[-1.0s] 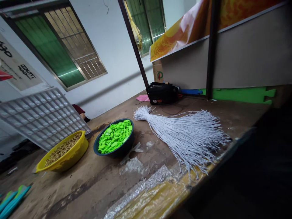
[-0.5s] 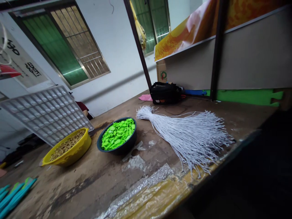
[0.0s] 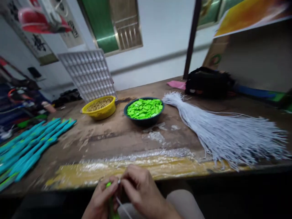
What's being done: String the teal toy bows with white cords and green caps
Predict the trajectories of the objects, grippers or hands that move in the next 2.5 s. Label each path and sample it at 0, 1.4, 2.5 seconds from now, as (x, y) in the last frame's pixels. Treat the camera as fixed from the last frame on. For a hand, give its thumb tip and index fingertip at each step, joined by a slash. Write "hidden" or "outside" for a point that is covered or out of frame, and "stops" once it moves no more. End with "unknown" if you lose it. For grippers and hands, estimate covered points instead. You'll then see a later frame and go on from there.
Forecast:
teal toy bow with green tips: (112, 207) outside outside
white cord: (124, 209) outside (126, 213)
left hand: (119, 184)/(115, 193) (117, 188)/(117, 197) (113, 194)/(114, 200)
right hand: (122, 184)/(122, 191) (125, 191)/(127, 199) (130, 194)/(131, 203)

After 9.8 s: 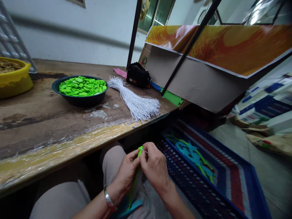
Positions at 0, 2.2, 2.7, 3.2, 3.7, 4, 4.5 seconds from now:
teal toy bow with green tips: (128, 204) outside outside outside outside outside outside
white cord: (146, 151) outside outside outside outside hidden outside
left hand: (147, 156)/(148, 149) outside outside outside outside unknown
right hand: (146, 150)/(143, 153) (45, 167)/(50, 149) outside/(9, 216) outside outside outside outside

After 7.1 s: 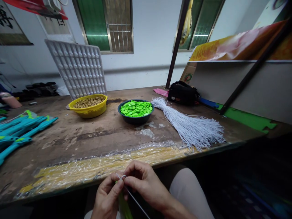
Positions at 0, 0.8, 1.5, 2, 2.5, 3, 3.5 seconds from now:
teal toy bow with green tips: (125, 208) (123, 210) (125, 213) (125, 218) (123, 218) outside outside
white cord: (137, 203) (134, 206) (138, 208) (131, 212) (132, 213) (136, 212) (139, 212)
left hand: (124, 179)/(123, 183) (120, 183)/(121, 190) (125, 180)/(124, 190) (122, 180)/(121, 190) (124, 185)/(124, 190) (124, 182)/(121, 195) (126, 181)/(122, 197)
right hand: (123, 180)/(126, 178) (126, 182)/(126, 186) (129, 179)/(128, 180) (127, 180)/(127, 190) (131, 179)/(132, 188) (128, 186)/(128, 190) (137, 188)/(136, 192)

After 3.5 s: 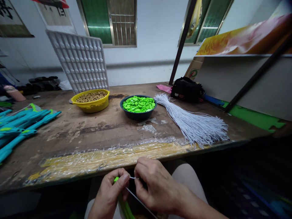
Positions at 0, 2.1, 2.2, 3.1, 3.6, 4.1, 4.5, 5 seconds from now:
teal toy bow with green tips: (127, 210) (182, 160) (182, 160) (182, 160) (182, 160) outside outside (139, 209)
white cord: (141, 202) hidden hidden hidden (132, 181) (130, 191) (125, 193) (105, 170)
green plastic cap: hidden hidden (124, 122) (134, 129) (151, 146) (159, 214) outside outside
left hand: (129, 174)/(125, 187) (114, 148)/(116, 145) (117, 137)/(118, 136) (133, 131)/(129, 132) (131, 157)/(131, 157) outside/(137, 205) outside (137, 202)/(136, 177)
right hand: (139, 180)/(138, 184) (130, 109)/(131, 110) (126, 121)/(126, 121) (134, 130)/(134, 128) (152, 145)/(150, 141) (160, 212)/(158, 201) outside outside

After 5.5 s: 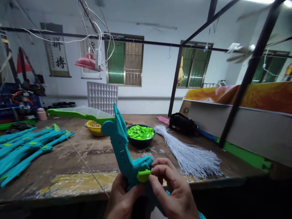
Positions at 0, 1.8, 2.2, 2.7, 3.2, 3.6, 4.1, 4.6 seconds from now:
teal toy bow with green tips: (135, 172) (77, 166) (80, 155) (95, 173) (119, 190) (129, 206) outside outside
white cord: (88, 167) hidden (89, 172) (119, 164) (151, 164) outside outside outside
green plastic cap: (130, 160) (130, 160) (130, 160) (132, 161) (127, 196) (134, 201) (142, 216) outside
left hand: (144, 180)/(140, 163) (69, 172)/(73, 162) (83, 156)/(89, 151) (87, 168)/(111, 168) (115, 178)/(130, 189) (127, 183)/(141, 210) (137, 196)/outside (143, 210)/outside
right hand: (152, 174)/(151, 177) (132, 140)/(134, 142) (129, 160)/(128, 164) (131, 162)/(129, 159) (129, 206)/(131, 203) (135, 205)/(134, 204) outside/(142, 216) outside/(140, 217)

